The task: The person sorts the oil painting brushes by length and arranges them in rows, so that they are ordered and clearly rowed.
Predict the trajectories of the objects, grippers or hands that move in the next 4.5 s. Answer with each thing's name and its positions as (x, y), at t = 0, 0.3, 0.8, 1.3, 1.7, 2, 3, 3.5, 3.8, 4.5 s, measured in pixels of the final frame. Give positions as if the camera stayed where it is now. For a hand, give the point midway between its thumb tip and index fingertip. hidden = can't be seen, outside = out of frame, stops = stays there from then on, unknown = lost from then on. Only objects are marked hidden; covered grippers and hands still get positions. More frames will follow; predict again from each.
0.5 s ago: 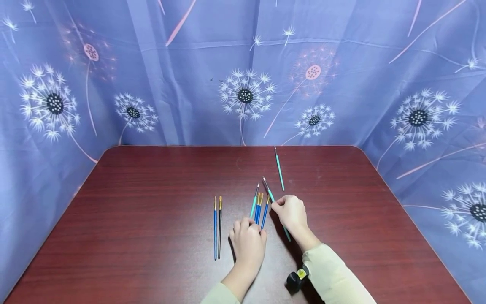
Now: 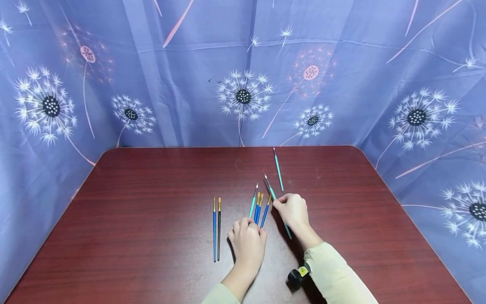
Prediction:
mint green paintbrush: (278, 207) (279, 205) (282, 203) (282, 202) (285, 201) (286, 199) (287, 193) (287, 189) (287, 186) (286, 180)
blue paintbrush with gold ferrule: (264, 222) (264, 222) (262, 220) (260, 218) (258, 216) (257, 216) (255, 214) stops
left hand: (263, 232) (263, 228) (261, 224) (260, 222) (258, 220) (257, 219) (256, 216) stops
right hand: (279, 203) (281, 202) (283, 200) (284, 199) (286, 198) (288, 197) (289, 190) (290, 185) (289, 182) (289, 177)

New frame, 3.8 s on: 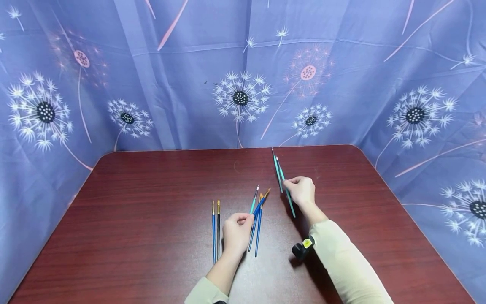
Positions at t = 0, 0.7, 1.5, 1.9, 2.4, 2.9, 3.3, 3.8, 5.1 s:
mint green paintbrush: (286, 187) (285, 181) (284, 177) (284, 175) (283, 173) stops
blue paintbrush with gold ferrule: (255, 214) (255, 213) (250, 209) (247, 210) (244, 213) (237, 215) (229, 216) (228, 217) (210, 223)
left hand: (255, 217) (255, 216) (252, 217) (251, 219) (248, 224) (241, 227) (233, 228) (232, 228) (214, 232)
right hand: (288, 183) (287, 178) (287, 174) (286, 171) (286, 170) (285, 169) (284, 169) (283, 169) (280, 170)

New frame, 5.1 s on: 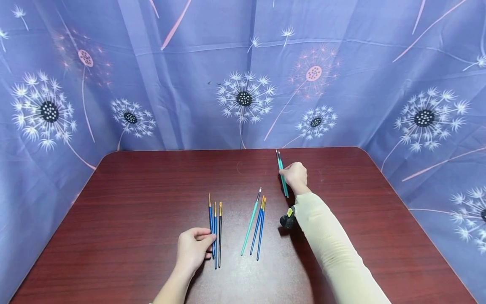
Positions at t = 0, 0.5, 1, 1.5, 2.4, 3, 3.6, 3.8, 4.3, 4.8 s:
left hand: (216, 235) (215, 238) (215, 236) (226, 232) (259, 236) (265, 239) (262, 240) (261, 240) (259, 235) (256, 232)

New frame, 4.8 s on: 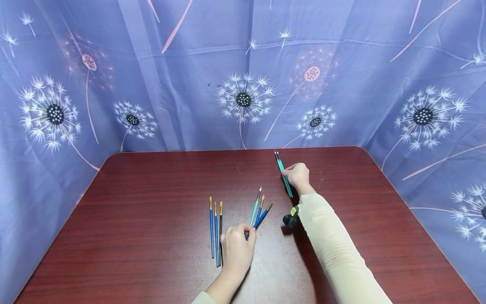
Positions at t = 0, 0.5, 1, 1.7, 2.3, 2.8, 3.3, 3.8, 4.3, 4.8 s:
blue paintbrush with gold ferrule: (256, 226) (252, 224) (241, 225) (228, 223) (217, 222) (204, 221) (199, 224) (206, 226) (209, 227) (211, 226)
left hand: (255, 230) (251, 229) (241, 229) (226, 228) (214, 227) (202, 226) (198, 231) (207, 235) (219, 234) (218, 232)

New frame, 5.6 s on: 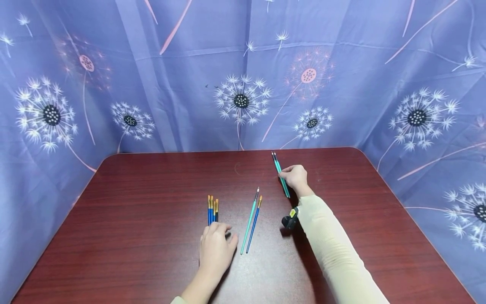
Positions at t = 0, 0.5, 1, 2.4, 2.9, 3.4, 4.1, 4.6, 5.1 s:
blue paintbrush with gold ferrule: (254, 225) (254, 225) (254, 225) (250, 224) (242, 222) (232, 222) (215, 220) (201, 221) (202, 224)
left hand: (236, 231) (255, 235) (257, 235) (248, 231) (240, 231) (230, 230) (212, 228) (201, 227) (202, 233)

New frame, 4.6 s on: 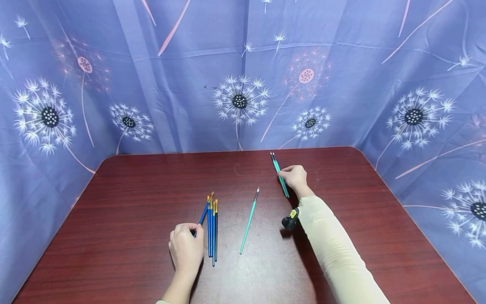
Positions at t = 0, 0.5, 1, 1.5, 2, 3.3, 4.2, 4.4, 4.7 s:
mint green paintbrush: (250, 221) (250, 221) (250, 221) (250, 221) (250, 221) (262, 218) (266, 212) (266, 210) (268, 207)
blue paintbrush with gold ferrule: (200, 221) (201, 225) (206, 225) (207, 226) stops
left hand: (201, 227) (202, 233) (207, 234) (210, 235) (212, 235) (213, 235) (213, 234) (213, 233) (213, 229)
right hand: (283, 173) (282, 172) (275, 175) (268, 184) (262, 194) (258, 205) (262, 200) (263, 198) (266, 194)

